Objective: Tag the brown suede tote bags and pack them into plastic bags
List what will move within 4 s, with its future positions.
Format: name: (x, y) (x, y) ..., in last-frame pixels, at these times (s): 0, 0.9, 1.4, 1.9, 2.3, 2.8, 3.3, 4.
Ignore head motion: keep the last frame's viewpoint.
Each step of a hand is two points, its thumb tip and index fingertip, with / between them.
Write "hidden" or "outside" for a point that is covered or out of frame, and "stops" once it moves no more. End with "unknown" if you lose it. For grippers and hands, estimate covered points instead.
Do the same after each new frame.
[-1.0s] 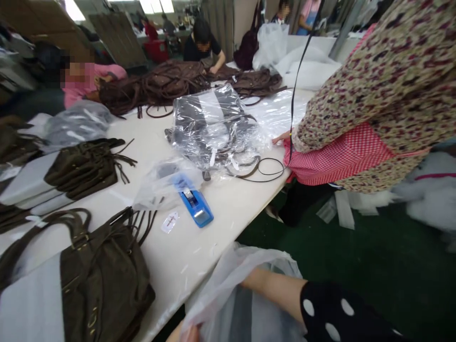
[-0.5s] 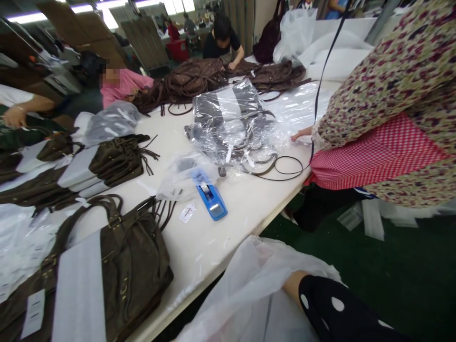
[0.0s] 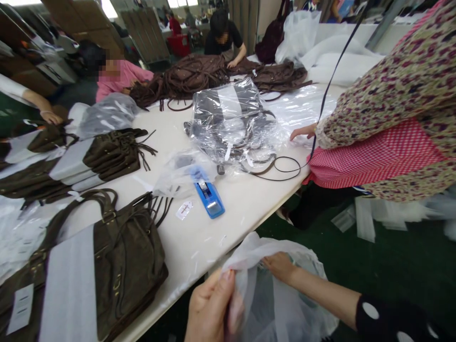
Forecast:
large translucent plastic bag: (274, 290) (262, 271) (253, 250) (253, 250) hidden hidden hidden hidden
white hang tag with string: hidden (258, 250) (197, 246) (118, 268) (108, 272) (135, 243) (138, 214) hidden
small translucent plastic bag: (181, 174) (181, 174) (181, 174) (181, 174) (181, 174) (181, 174) (183, 170) (176, 158)
right hand: (257, 259)/(260, 265) (264, 247)/(264, 253) (207, 253)/(206, 258) (110, 259)/(119, 268) (101, 263)/(111, 268) (124, 247)/(131, 253) (168, 174)/(163, 165) (176, 152)/(164, 139)

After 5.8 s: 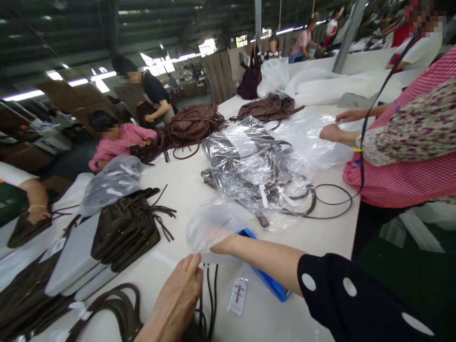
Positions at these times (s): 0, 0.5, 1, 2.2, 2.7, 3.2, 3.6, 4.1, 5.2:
small translucent plastic bag: (215, 228) (215, 232) (214, 236) (213, 240) stops
rubber-banded bundle of barcode labels: hidden hidden (221, 267) outside outside outside outside outside outside

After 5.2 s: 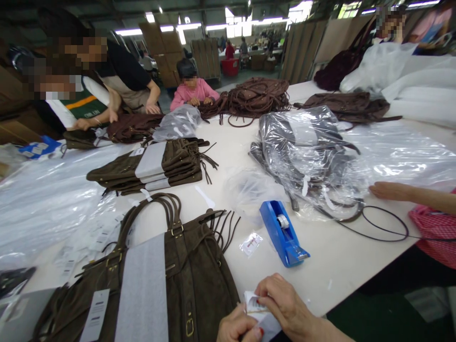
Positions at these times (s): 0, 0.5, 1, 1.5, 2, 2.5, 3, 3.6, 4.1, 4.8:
white hang tag with string: (269, 328) (277, 333) (278, 330) (280, 327) (277, 321) (273, 313) (274, 312) (271, 301) (220, 298) (199, 324)
rubber-banded bundle of barcode labels: (256, 305) (260, 310) (261, 307) (263, 300) (262, 297) (261, 291) (263, 291) (262, 281) (255, 279) (255, 279)
white barcode sticker strip: hidden hidden hidden hidden (258, 276) (260, 267) (263, 266) (267, 234) (272, 248) (242, 305)
right hand: (263, 296)/(261, 302) (264, 292)/(266, 298) (265, 282)/(269, 290) (263, 275)/(265, 282) (261, 267)/(263, 274) (261, 255)/(263, 262) (261, 247)/(263, 254) (272, 226)/(273, 231) (277, 237)/(280, 243) (246, 287)/(251, 294)

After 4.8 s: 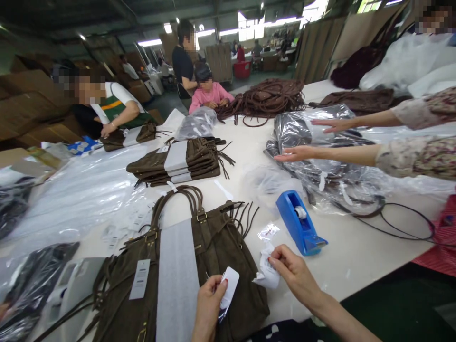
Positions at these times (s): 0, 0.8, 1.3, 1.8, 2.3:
white hang tag with string: (229, 287) (187, 324) (166, 334) (167, 332) outside
white barcode sticker strip: (267, 272) outside outside outside outside
left hand: (230, 280)/(228, 283) (187, 320)/(189, 318) (161, 336)/(162, 336) (159, 333)/(166, 321) outside/(137, 337)
right hand: (271, 258)/(275, 265) (205, 310)/(209, 314) (189, 318)/(193, 323) (189, 318)/(194, 320) (161, 333)/(169, 334)

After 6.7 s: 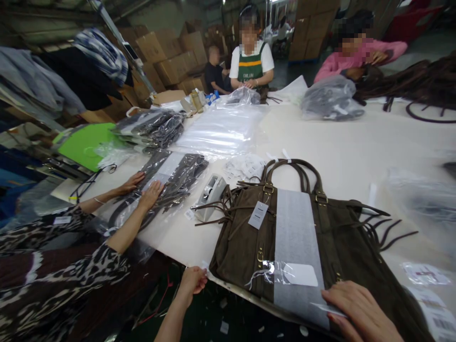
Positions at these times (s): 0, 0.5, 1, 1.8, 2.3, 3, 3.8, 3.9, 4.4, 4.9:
white barcode sticker strip: (326, 309) (321, 308) (325, 341) (321, 322) (306, 285) (317, 274) (300, 272) (300, 272) (299, 270) (300, 267)
right hand: (331, 324)/(322, 298) (330, 325)/(325, 293) outside/(332, 299) (339, 337)/(329, 289) (319, 292)/(319, 301) (323, 273)/(330, 281) (306, 269)/(307, 272) (306, 269)/(306, 272) (306, 269)/(305, 270) (306, 280)/(295, 269)

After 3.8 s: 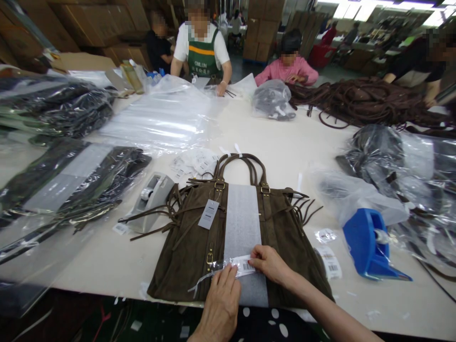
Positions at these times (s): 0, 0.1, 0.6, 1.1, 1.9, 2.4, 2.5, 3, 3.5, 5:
white hang tag with string: (242, 266) (243, 266) (241, 265) (242, 263) (244, 264) (245, 266) (245, 266) (245, 266) (245, 264) (250, 277)
white barcode sticker strip: (247, 265) (247, 265) (246, 264) (246, 261) (249, 264) (249, 266) (249, 266) (248, 267) (250, 264) (256, 276)
left hand: (233, 292)/(242, 282) (233, 291)/(242, 282) (233, 292)/(241, 283) (232, 291)/(241, 283) (234, 293)/(242, 287) (159, 319)/(156, 320) (157, 316)/(155, 317) (162, 300)/(160, 308) unknown
right hand: (252, 261)/(252, 264) (252, 261)/(252, 264) (252, 261)/(251, 262) (251, 273)/(242, 265) (252, 287)/(243, 268) (264, 280)/(257, 267) (263, 281)/(257, 267) (264, 280)/(258, 267) (261, 266)/(258, 257) (261, 271)/(261, 277)

